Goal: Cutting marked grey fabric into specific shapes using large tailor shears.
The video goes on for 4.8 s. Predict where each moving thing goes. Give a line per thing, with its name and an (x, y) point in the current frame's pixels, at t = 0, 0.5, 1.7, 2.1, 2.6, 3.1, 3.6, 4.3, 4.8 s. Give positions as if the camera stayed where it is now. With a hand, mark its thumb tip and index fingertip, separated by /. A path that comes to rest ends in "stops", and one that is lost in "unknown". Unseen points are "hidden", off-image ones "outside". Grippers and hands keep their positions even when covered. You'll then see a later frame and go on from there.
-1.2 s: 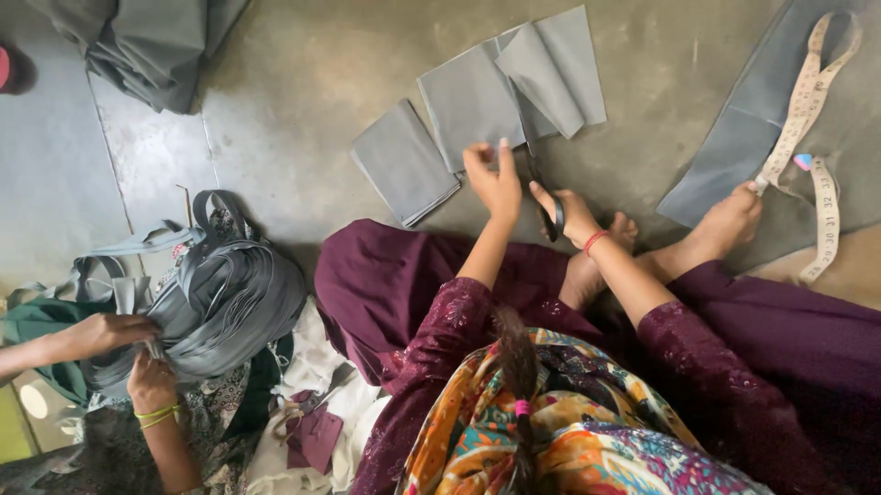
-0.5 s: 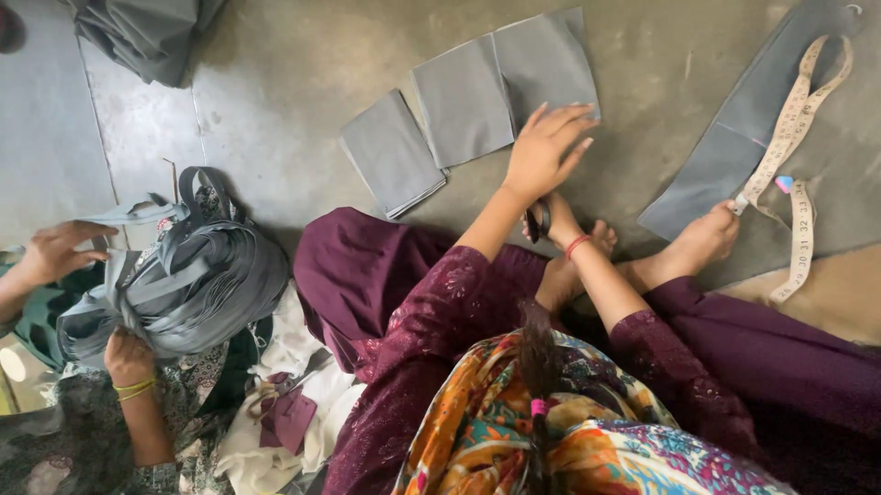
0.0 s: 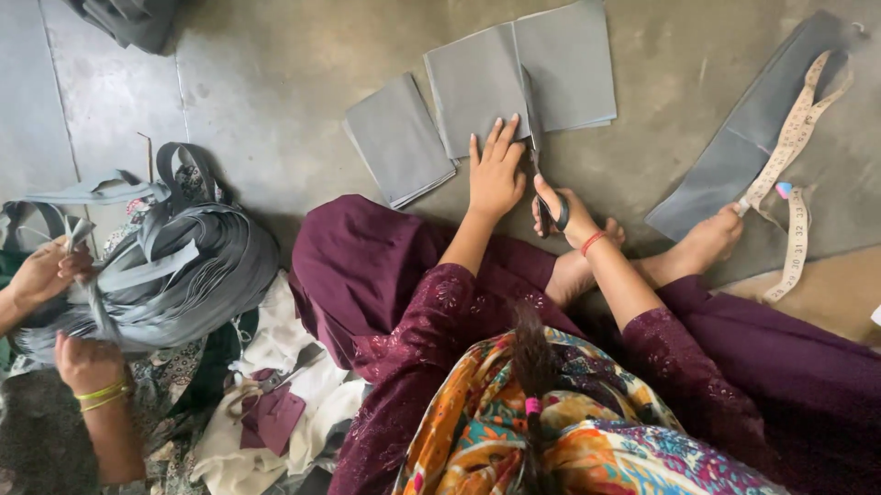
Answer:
large black-handled tailor shears: (535, 154) (534, 138) (526, 128) (541, 181) (548, 178) (528, 125) (531, 119) (531, 91) (529, 85)
layered grey fabric piece: (475, 88) (476, 85) (468, 81) (474, 78) (484, 73) stops
layered grey fabric piece: (566, 66) (566, 66) (566, 66) (566, 44) (576, 66) stops
left hand: (515, 171)/(523, 148) (515, 171)/(517, 134) (512, 148)/(515, 119) (588, 101)/(575, 41) (595, 120)/(583, 71) (515, 109)/(511, 67) (519, 112)/(519, 69) stops
right hand: (540, 177)/(536, 212) (542, 156)/(537, 195) (540, 147)/(531, 188) (531, 156)/(526, 176) (529, 163)/(521, 169) (548, 140)/(520, 175) (535, 135)/(527, 176) (536, 110)/(529, 156) (534, 101)/(531, 147)

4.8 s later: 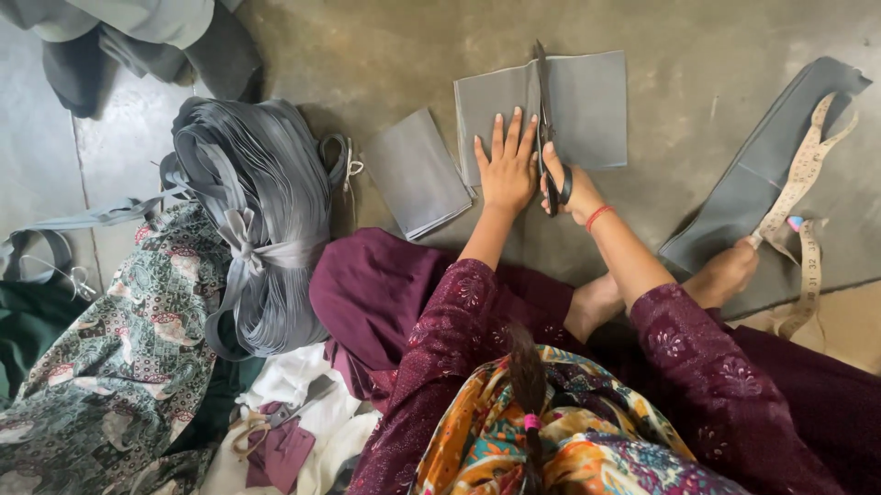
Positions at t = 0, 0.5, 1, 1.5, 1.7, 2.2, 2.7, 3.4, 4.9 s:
large black-handled tailor shears: (544, 129) (544, 120) (535, 136) (628, 140) (672, 143) (664, 135) stops
layered grey fabric piece: (498, 121) (496, 122) (490, 137) (480, 153) (476, 155) (480, 154) (484, 160) (483, 162) (553, 158)
layered grey fabric piece: (585, 110) (585, 110) (585, 110) (585, 110) (585, 110) (585, 110) (585, 110) (555, 161) (587, 158)
left hand: (534, 156)/(533, 116) (533, 156)/(531, 118) (529, 168)/(525, 136) (496, 177)/(486, 148) (481, 179)/(451, 153) (481, 187)/(457, 161) (483, 192)/(451, 163) (474, 179)/(461, 170) (536, 177)/(516, 169)
right hand: (549, 144)/(545, 186) (544, 132)/(546, 174) (531, 150)/(533, 186) (621, 150)/(617, 183) (646, 160)/(666, 183) (644, 160)/(667, 174) (625, 173)/(631, 157) (566, 192)/(585, 168) (591, 188)/(593, 160)

